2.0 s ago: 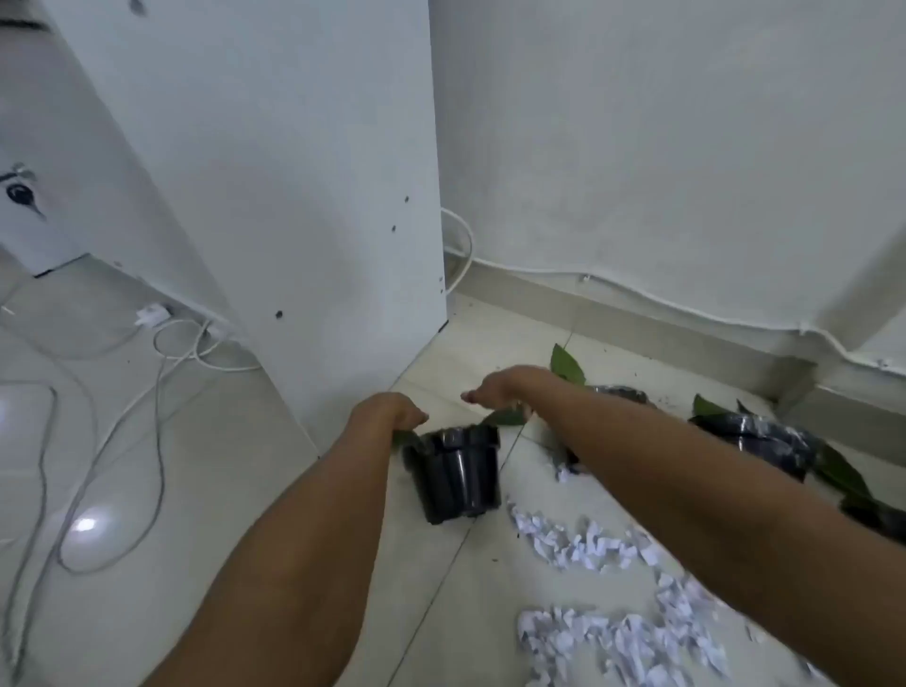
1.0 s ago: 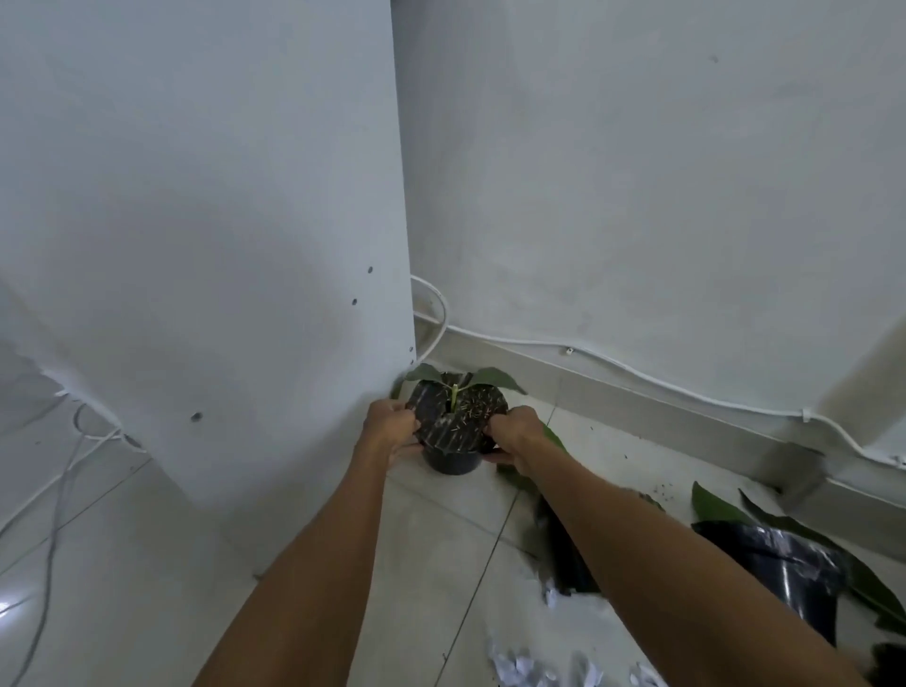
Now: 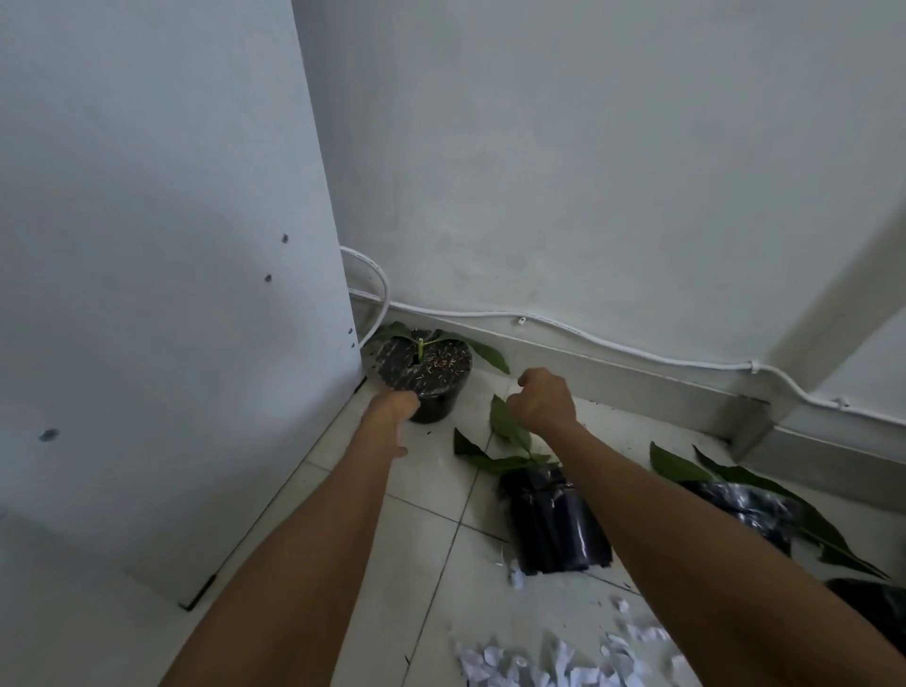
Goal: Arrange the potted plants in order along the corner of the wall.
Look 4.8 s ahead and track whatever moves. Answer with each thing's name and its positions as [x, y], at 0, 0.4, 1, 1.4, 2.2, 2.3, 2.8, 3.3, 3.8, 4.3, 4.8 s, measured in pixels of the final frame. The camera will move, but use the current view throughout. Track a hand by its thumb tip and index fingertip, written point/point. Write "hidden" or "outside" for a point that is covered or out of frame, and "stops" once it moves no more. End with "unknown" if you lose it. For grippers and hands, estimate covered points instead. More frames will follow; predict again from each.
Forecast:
black pot with tall narrow-leaf plant: [553, 517] [573, 528] [577, 435] [557, 421] [546, 414] [544, 412] [542, 411] [552, 423] [549, 420] [537, 417] [537, 415]
left hand: [421, 402]/[398, 409] [525, 496]/[524, 522] [529, 448]/[528, 436] [506, 428]/[505, 421] [503, 405]/[508, 409] [502, 406]/[505, 410] [495, 409]/[497, 409] [503, 421]/[503, 420] [502, 426]/[499, 418] [495, 422]/[497, 411] [497, 421]/[492, 406]
right hand: [514, 399]/[518, 395] [604, 466]/[614, 480] [610, 446]/[616, 450] [591, 435]/[596, 424] [579, 362]/[580, 369] [578, 357]/[586, 366] [554, 354]/[561, 357] [570, 405]/[569, 398] [545, 394]/[556, 383] [527, 400]/[550, 385] [533, 392]/[551, 374]

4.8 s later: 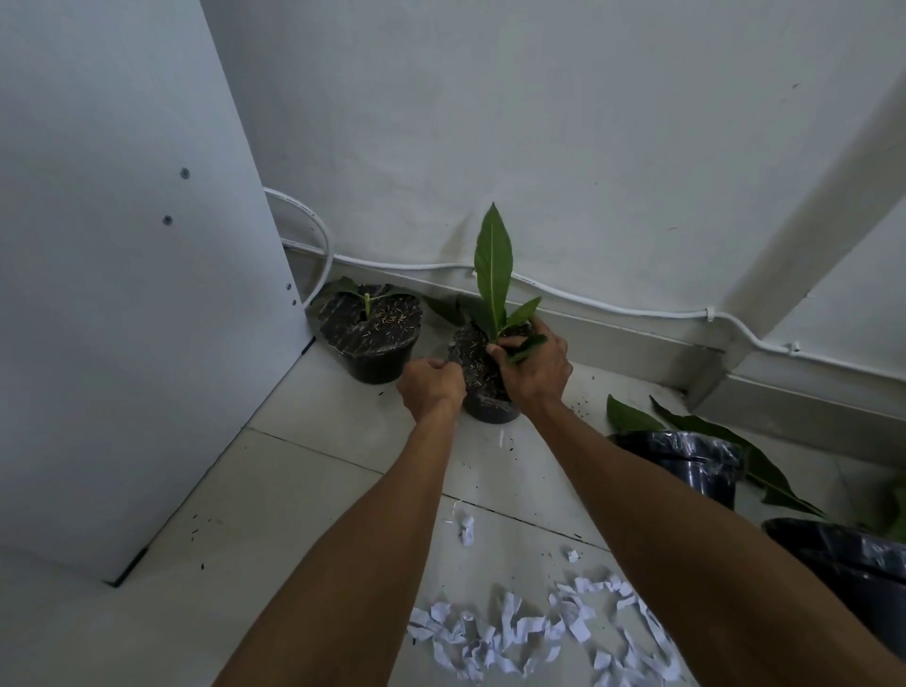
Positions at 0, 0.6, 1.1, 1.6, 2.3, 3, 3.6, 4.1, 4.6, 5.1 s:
black pot with small light-green plant: [685, 469] [685, 469] [713, 503] [681, 428] [643, 393] [634, 395] stops
black pot with two broad leaves: [847, 569] [847, 569] [847, 569] [847, 569] [847, 569] [866, 597] [857, 541] [802, 466] [786, 456] [797, 456]
left hand: [448, 378]/[443, 363] [486, 403]/[488, 419] [648, 431]/[648, 457] [635, 408]/[618, 385] [610, 402]/[597, 394] [833, 523]/[832, 553] [831, 486]/[818, 490] [756, 448]/[751, 414] stops
right hand: [486, 347]/[506, 328] [535, 374]/[561, 335] [733, 430]/[742, 460] [710, 429]/[712, 437] [692, 408]/[690, 409] outside outside [877, 494]/[891, 479] [826, 419]/[834, 418] [842, 431]/[852, 419]

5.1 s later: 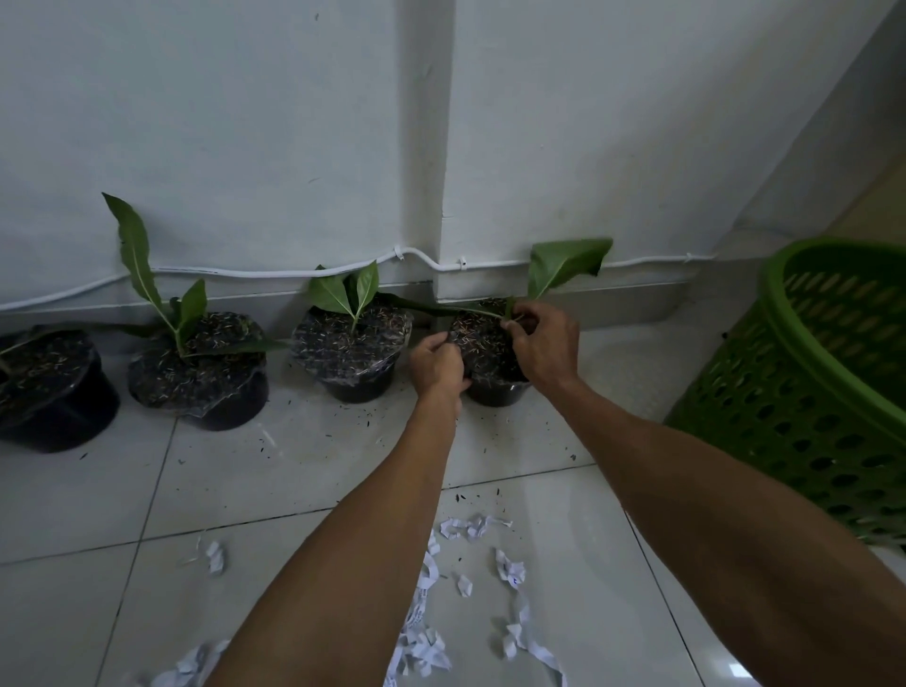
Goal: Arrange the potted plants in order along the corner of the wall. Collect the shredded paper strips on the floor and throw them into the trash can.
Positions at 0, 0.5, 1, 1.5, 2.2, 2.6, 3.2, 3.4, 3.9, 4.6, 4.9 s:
bunch of shredded white paper strips: [191, 666] [191, 666] [191, 666] [191, 666] outside outside [224, 548] [442, 403] outside hidden hidden
left hand: [453, 355]/[451, 332] [455, 352]/[449, 332] [447, 361]/[444, 356] [296, 579]/[283, 485] outside/[155, 588] [209, 664]/[161, 557] [276, 503]/[277, 486] [439, 371]/[419, 377] outside/[892, 324] [770, 326]/[762, 290] [452, 592]/[437, 480]
right hand: [507, 320]/[513, 307] [520, 318]/[520, 311] [499, 332]/[525, 281] [360, 521]/[368, 467] outside/[211, 564] [204, 674]/[213, 542] [283, 486]/[303, 485] [424, 366]/[456, 373] outside outside [533, 596]/[538, 480]

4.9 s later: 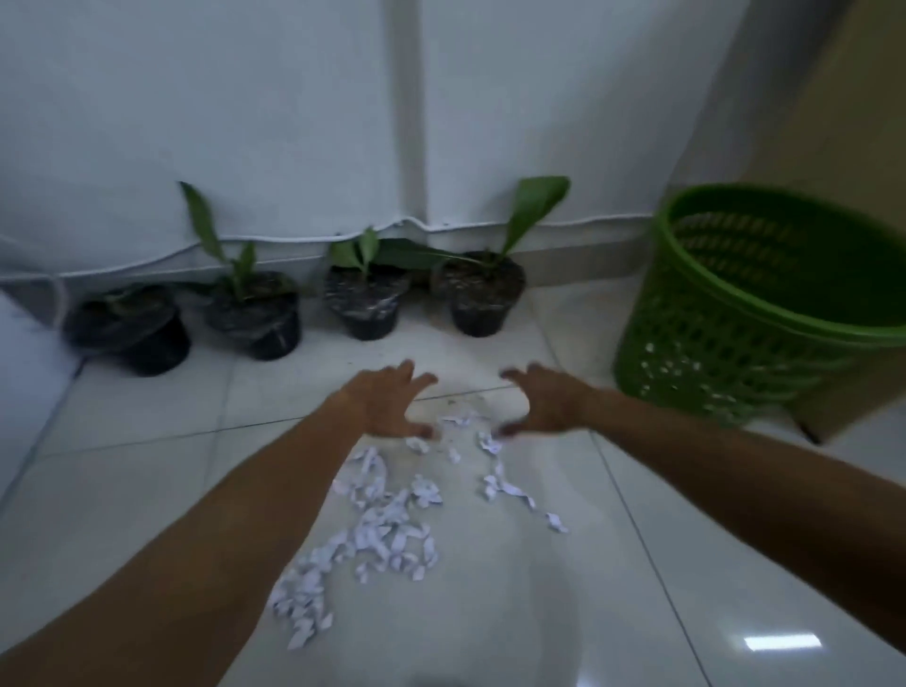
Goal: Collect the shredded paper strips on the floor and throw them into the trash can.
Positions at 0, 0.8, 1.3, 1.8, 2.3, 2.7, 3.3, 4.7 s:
large bunch of shredded white paper strips: [371, 535] [330, 515] [316, 462] [459, 266] [810, 240] hidden hidden hidden
small bunch of white paper scraps: hidden [321, 615] [321, 615] [321, 615] [321, 615] [321, 615] [321, 615] [333, 457]
left hand: [440, 434]/[431, 373] [323, 581]/[276, 460] [310, 476]/[300, 462] [457, 269]/[439, 273] [827, 247]/[800, 241] [735, 229]/[735, 205] [354, 532]/[350, 476] [333, 467]/[298, 414]
right hand: [495, 435]/[505, 372] [358, 553]/[341, 439] [313, 491]/[319, 445] [455, 284]/[465, 270] [786, 259]/[811, 241] [813, 244]/[814, 215] [449, 542]/[421, 485] [339, 466]/[342, 414]

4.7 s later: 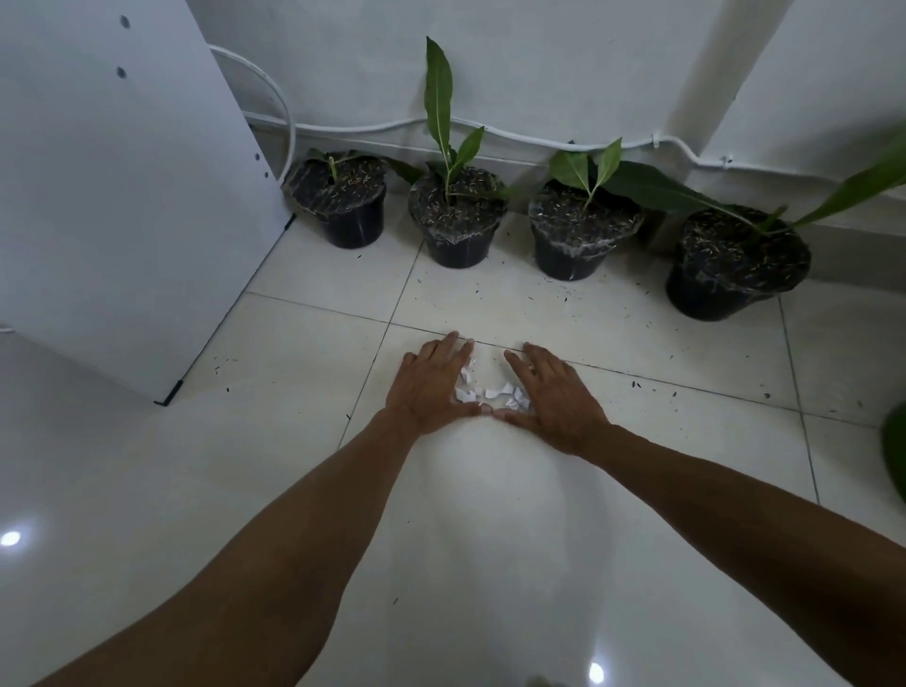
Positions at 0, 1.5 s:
small bunch of white paper scraps: [488, 392] outside
left hand: [489, 405]/[468, 336] outside
right hand: [497, 408]/[511, 352] outside

